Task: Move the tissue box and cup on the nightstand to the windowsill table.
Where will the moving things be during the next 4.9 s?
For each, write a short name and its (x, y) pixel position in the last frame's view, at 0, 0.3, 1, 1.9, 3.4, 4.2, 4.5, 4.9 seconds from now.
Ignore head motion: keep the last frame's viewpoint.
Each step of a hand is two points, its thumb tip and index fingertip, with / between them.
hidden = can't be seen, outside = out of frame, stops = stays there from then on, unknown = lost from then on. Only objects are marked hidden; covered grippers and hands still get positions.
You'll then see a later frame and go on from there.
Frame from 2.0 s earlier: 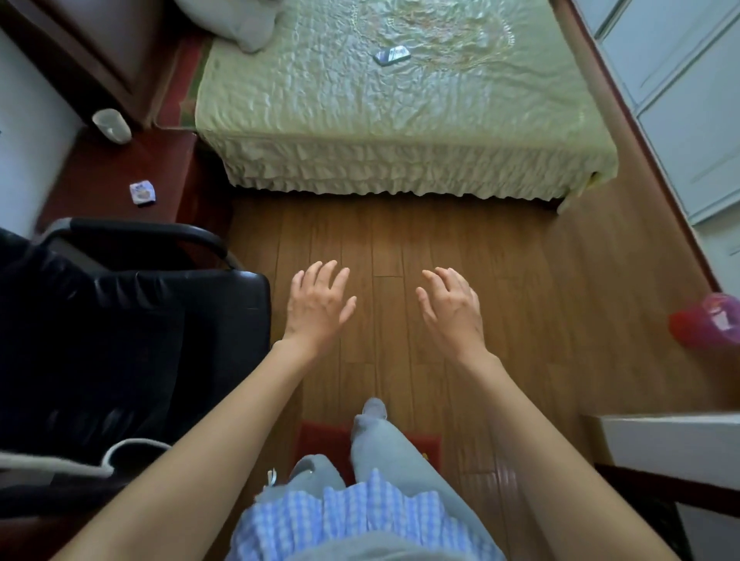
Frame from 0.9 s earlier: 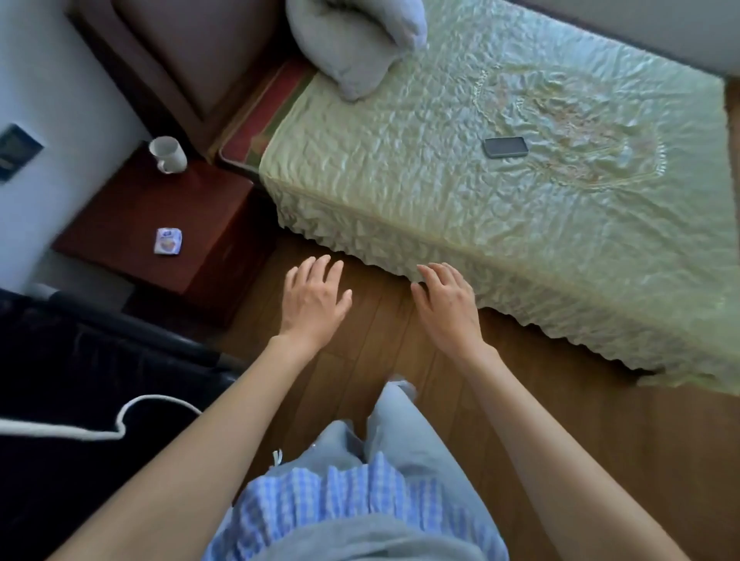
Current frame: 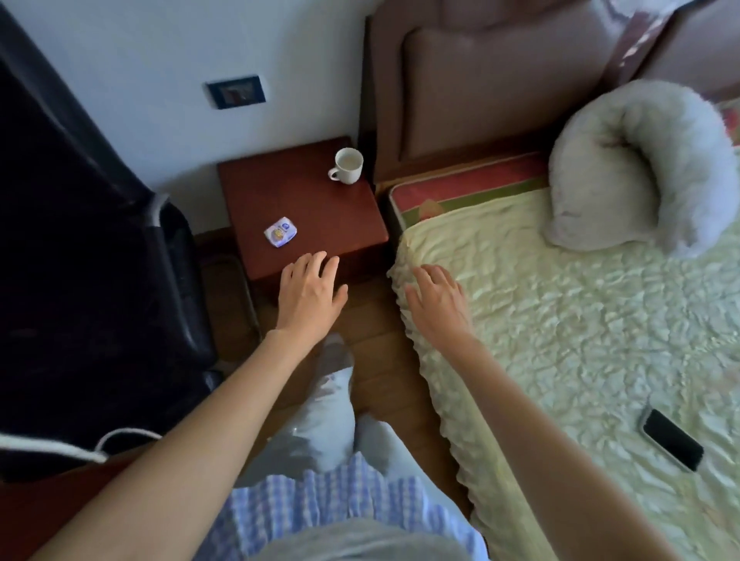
small purple tissue pack: (281, 232) (281, 232) (281, 232) (289, 230) (291, 200) (222, 205) (201, 305) outside
white ceramic mug: (348, 165) (348, 165) (348, 165) (348, 165) (344, 175) (284, 184) (260, 260) (183, 436)
left hand: (341, 288)/(329, 262) (314, 227)/(302, 206) (287, 211)/(274, 197) (290, 238)/(282, 225) (289, 206)/(288, 197) (222, 211)/(211, 202) (201, 308)/(184, 304) outside
right hand: (410, 284)/(414, 269) (374, 216)/(378, 207) (346, 169)/(351, 173) (341, 202)/(342, 199) (351, 181)/(351, 186) (306, 176)/(315, 174) (286, 249)/(293, 246) (211, 416)/(224, 406)

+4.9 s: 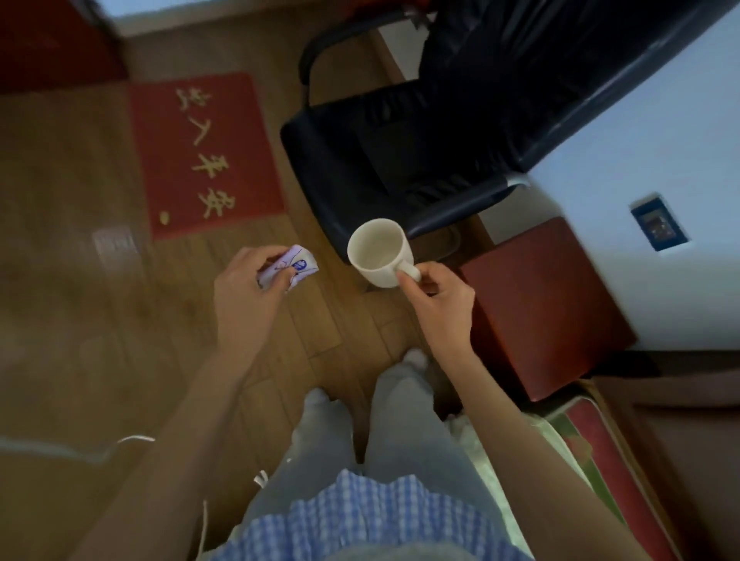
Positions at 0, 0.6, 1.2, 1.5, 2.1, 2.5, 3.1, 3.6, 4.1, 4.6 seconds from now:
small purple tissue pack: (290, 267) (39, 160) outside outside outside outside outside outside outside outside
white ceramic mug: (380, 252) (135, 95) outside outside outside outside outside outside outside outside
left hand: (288, 270)/(290, 251) (35, 162)/(21, 136) outside outside outside outside outside outside outside outside
right hand: (403, 272)/(408, 280) (194, 112)/(208, 128) outside outside outside outside outside outside outside outside

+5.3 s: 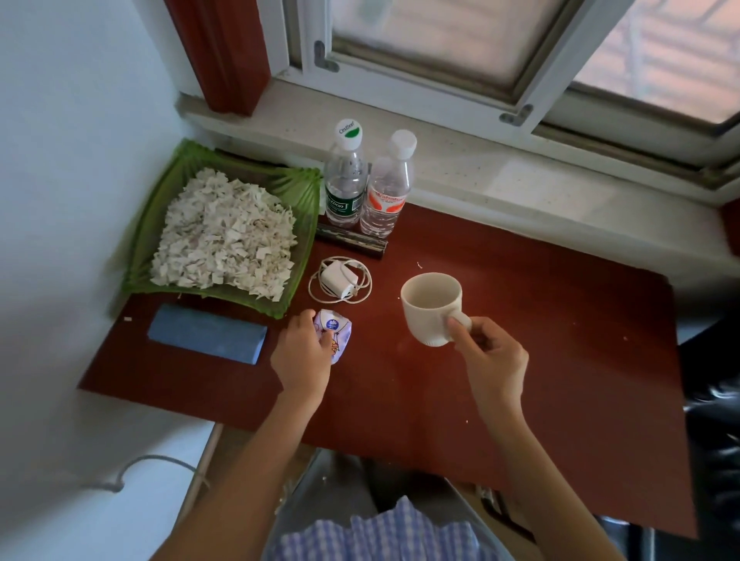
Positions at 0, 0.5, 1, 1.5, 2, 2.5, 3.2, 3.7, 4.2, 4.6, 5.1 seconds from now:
white ceramic mug: (432, 309) (449, 305) (453, 252) (449, 240) (434, 233) stops
left hand: (326, 329)/(313, 319) (357, 334)/(350, 310) (389, 327)/(383, 306) (399, 364)/(391, 349) (394, 373)/(390, 348) (396, 377)/(391, 345) (394, 379)/(390, 345) (402, 378)/(401, 346) (455, 432)/(444, 392) (542, 549)/(518, 484) outside
right hand: (452, 320)/(454, 338) (472, 312)/(469, 330) (466, 262)/(462, 278) (456, 264)/(453, 270) (434, 260)/(434, 261) (419, 266)/(424, 260) (442, 276)/(449, 265) (480, 363)/(487, 346) (559, 445)/(566, 408) (645, 559)/(635, 495) outside

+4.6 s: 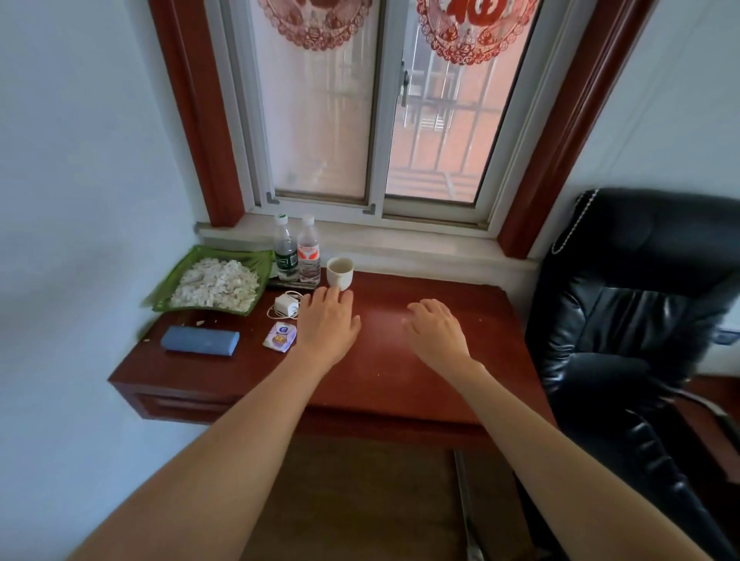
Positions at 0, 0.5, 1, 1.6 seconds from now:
left hand: (357, 314)/(346, 295) (303, 355)/(296, 330) (292, 353)/(281, 318) (277, 333)/(272, 298)
right hand: (408, 318)/(411, 307) (379, 362)/(384, 350) (378, 356)/(393, 328) (415, 342)/(429, 302)

